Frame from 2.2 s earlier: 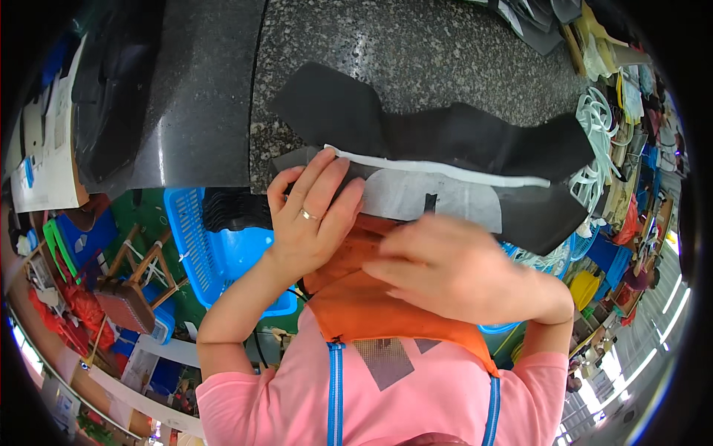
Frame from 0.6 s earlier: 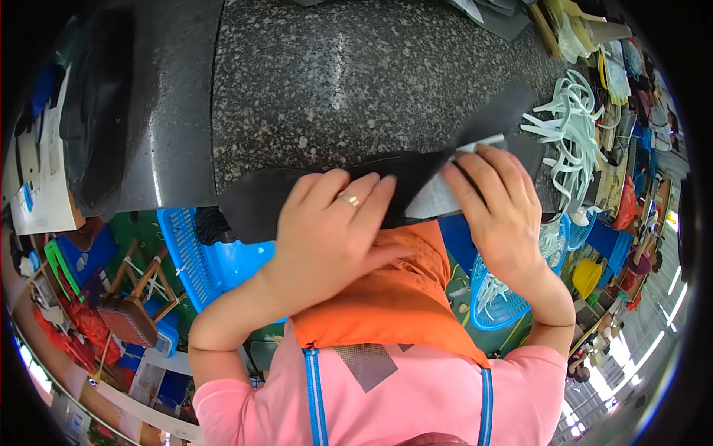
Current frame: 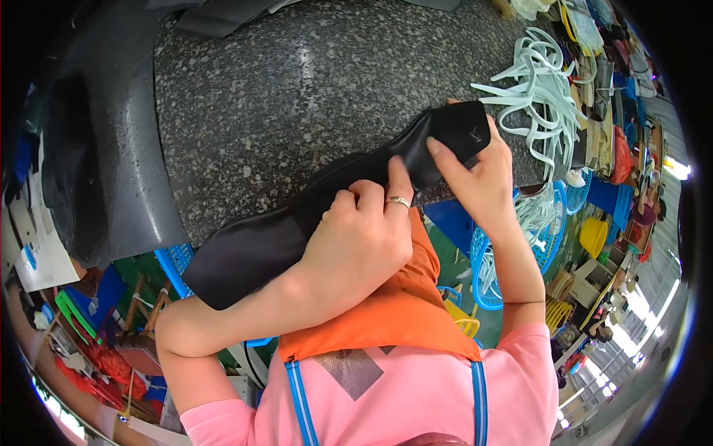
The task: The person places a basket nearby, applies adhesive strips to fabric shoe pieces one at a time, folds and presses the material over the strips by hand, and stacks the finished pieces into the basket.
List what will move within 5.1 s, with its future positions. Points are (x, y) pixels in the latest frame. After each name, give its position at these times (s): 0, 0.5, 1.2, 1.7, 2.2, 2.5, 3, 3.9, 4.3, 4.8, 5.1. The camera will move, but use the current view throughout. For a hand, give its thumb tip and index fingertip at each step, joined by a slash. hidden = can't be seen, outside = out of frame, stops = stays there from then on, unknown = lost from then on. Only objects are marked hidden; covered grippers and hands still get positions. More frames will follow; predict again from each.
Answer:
black fabric shoe piece: (345, 187) (344, 181) (341, 186) (345, 184) (340, 178) (348, 173) (353, 176) (25, 207) (41, 202) stops
black fabric shoe piece: hidden hidden hidden hidden hidden hidden hidden outside outside (328, 147) (328, 147)
white adhesive strip: hidden hidden hidden hidden hidden hidden hidden hidden hidden (584, 100) (509, 96)
left hand: (372, 215)/(378, 194) (382, 209)/(392, 182) (344, 241)/(346, 206) (342, 227)/(344, 214) (332, 233)/(332, 190) (317, 240)/(328, 192) (306, 250)/(326, 223) (106, 116)/(57, 102) unknown
right hand: (429, 151)/(437, 135) (440, 163)/(445, 129) (380, 205)/(369, 195) (389, 220)/(380, 202) (363, 228)/(364, 202) (353, 219)/(345, 204) (368, 226)/(348, 209) (337, 182)/(336, 173) (479, 108)/(479, 103) (622, 102)/(617, 87) (511, 95)/(515, 75)

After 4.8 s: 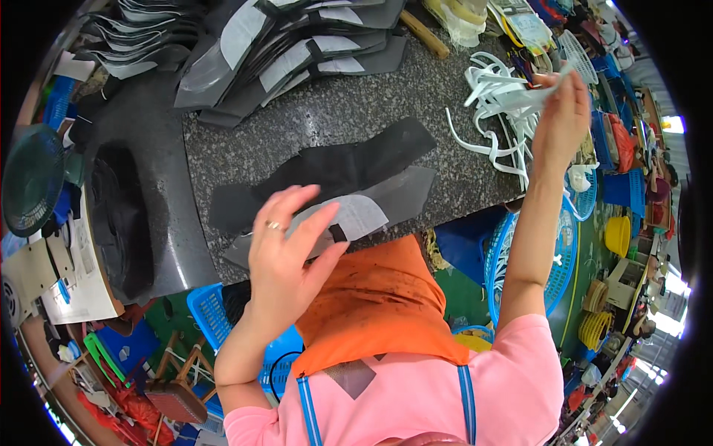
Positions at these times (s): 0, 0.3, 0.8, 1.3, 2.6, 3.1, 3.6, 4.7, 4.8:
black fabric shoe piece: (329, 192) (329, 192) (329, 192) (329, 192) (329, 192) (329, 192) (306, 230) (307, 219) (307, 226)
white adhesive strip: (533, 97) (449, 125) (368, 165) (320, 225) (305, 262) (318, 249) (326, 231) (316, 224) (316, 224)
left hand: (332, 244)/(337, 204) (423, 144)/(422, 124) (316, 218)/(314, 211) (265, 240)/(255, 237) (265, 285)/(258, 270) (267, 268)/(248, 255) (312, 285)/(301, 256) (354, 265)/(343, 249) (328, 278)/(316, 257)
right hand: (566, 78)/(558, 66) (449, 124)/(448, 105) (441, 124)/(444, 97) (344, 220)/(356, 214) (348, 254)/(359, 243) (358, 244)/(370, 234) (358, 220)/(368, 213) (331, 211)/(301, 169) (313, 216)/(287, 174)

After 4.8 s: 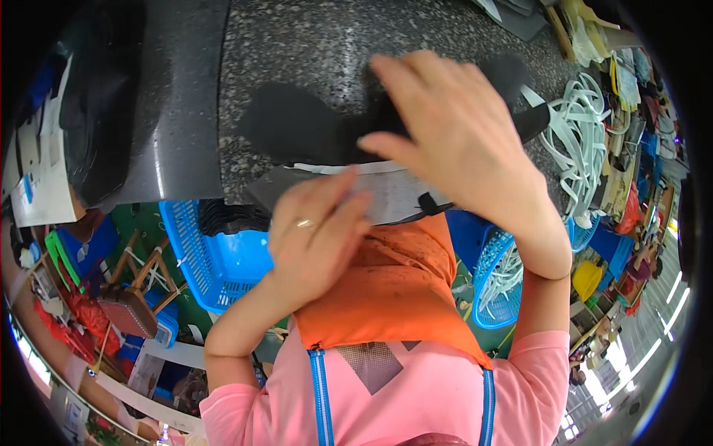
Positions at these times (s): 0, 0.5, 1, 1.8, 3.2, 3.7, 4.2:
black fabric shoe piece: (384, 156) (393, 183) (400, 191) (407, 180) (411, 177) (408, 177) (387, 174)
white adhesive strip: (384, 166) (443, 163) (497, 162) hidden hidden hidden hidden
left hand: (373, 225)/(370, 196) (310, 211)/(298, 178) (287, 238)/(273, 178) (411, 216)/(434, 191) (393, 204)/(397, 194) (383, 227)/(401, 206) (379, 234)/(385, 203)
right hand: (387, 146)/(377, 80) (394, 228)/(378, 207) (402, 225)/(384, 200) (482, 202)/(484, 167) (435, 212)/(433, 201) (435, 222)/(435, 207) (440, 211)/(455, 198)

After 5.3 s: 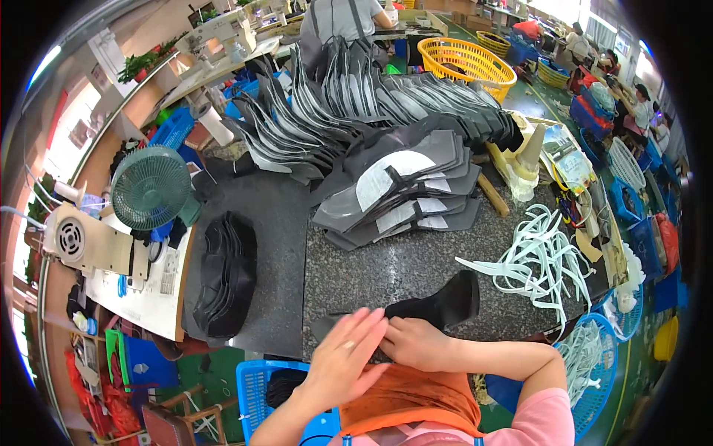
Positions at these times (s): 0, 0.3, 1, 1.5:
black fabric shoe piece: (407, 313) (403, 320) (402, 327) (414, 327)
left hand: (372, 362)/(355, 311) (370, 373)/(377, 333) (327, 353)/(335, 341) (321, 381)/(327, 340)
right hand: (394, 349)/(394, 343) (400, 356)/(395, 347) (367, 356)/(361, 332) (384, 392)/(364, 373)

